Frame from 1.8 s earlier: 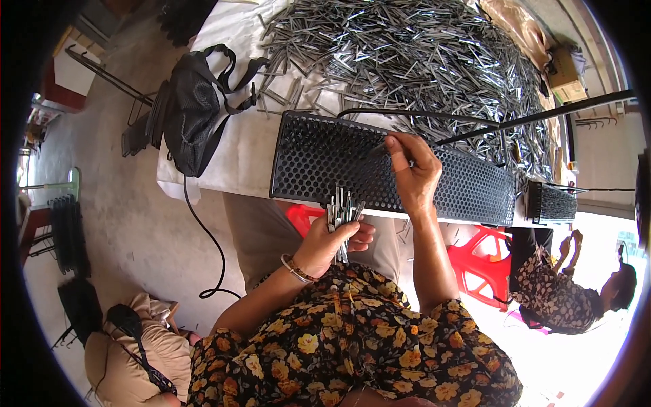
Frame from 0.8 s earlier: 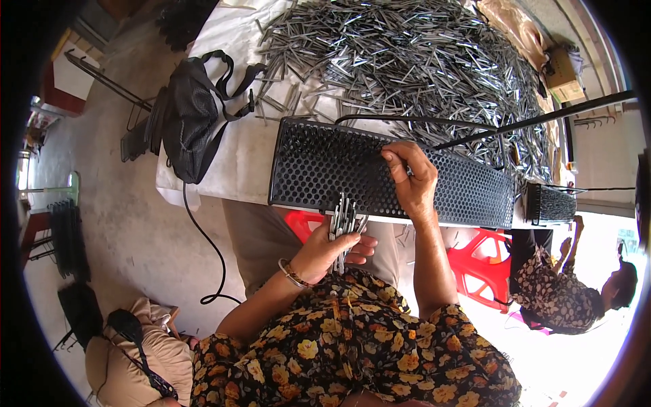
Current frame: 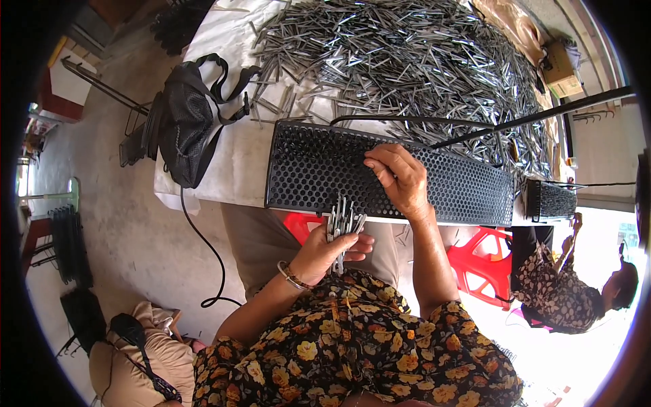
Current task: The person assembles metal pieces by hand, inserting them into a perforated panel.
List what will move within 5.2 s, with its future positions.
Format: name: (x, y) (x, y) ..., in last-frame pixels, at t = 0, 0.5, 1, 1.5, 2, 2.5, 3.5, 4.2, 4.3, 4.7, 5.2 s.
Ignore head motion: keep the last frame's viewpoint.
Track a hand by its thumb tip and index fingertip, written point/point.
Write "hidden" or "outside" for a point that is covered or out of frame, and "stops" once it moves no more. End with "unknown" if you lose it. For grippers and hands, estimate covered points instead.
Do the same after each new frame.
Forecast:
small pinch of thin metal strips: hidden hidden hidden hidden hidden hidden hidden (357, 216) (364, 200) (379, 165) (382, 162)

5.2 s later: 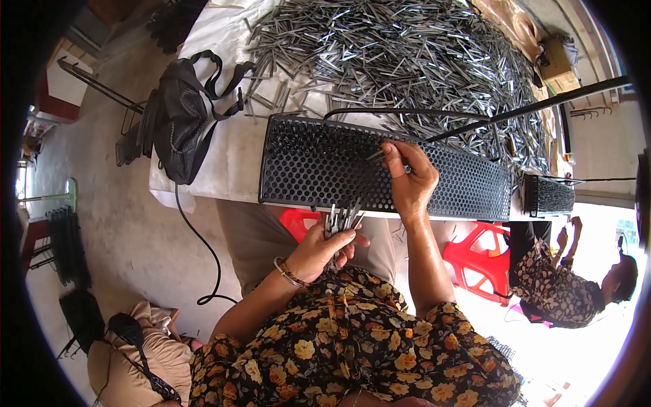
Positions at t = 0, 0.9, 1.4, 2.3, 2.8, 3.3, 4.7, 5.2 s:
bundle of thin metal strips: (341, 225) (342, 219) (340, 220) (338, 224) (308, 222) (291, 225) (298, 225) (298, 226)
left hand: (352, 232)/(359, 228) (354, 224)/(359, 223) (352, 226)/(359, 222) (350, 224)/(359, 221) (322, 223)/(333, 219) (304, 223)/(316, 221) (312, 224)/(323, 223) (311, 228)/(323, 224)
right hand: (387, 147)/(389, 143) (376, 149)/(382, 138) (369, 164)/(376, 147) (378, 161)/(383, 149) (334, 187)/(332, 183) (299, 146)/(298, 136) (300, 154)/(301, 141) (294, 160)/(292, 149)

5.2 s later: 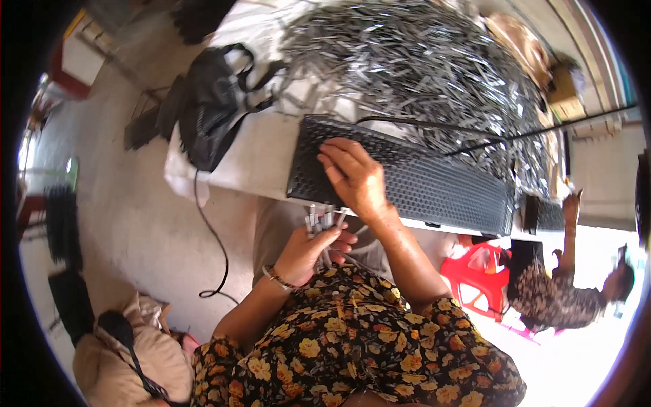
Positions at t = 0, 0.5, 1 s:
bundle of thin metal strips: (321, 225) (315, 215) (343, 216)
left hand: (335, 227)/(345, 225) (329, 205)/(333, 204) (358, 216)/(357, 210)
right hand: (326, 159)/(325, 149) (363, 210)/(353, 202) (373, 215)/(366, 210)

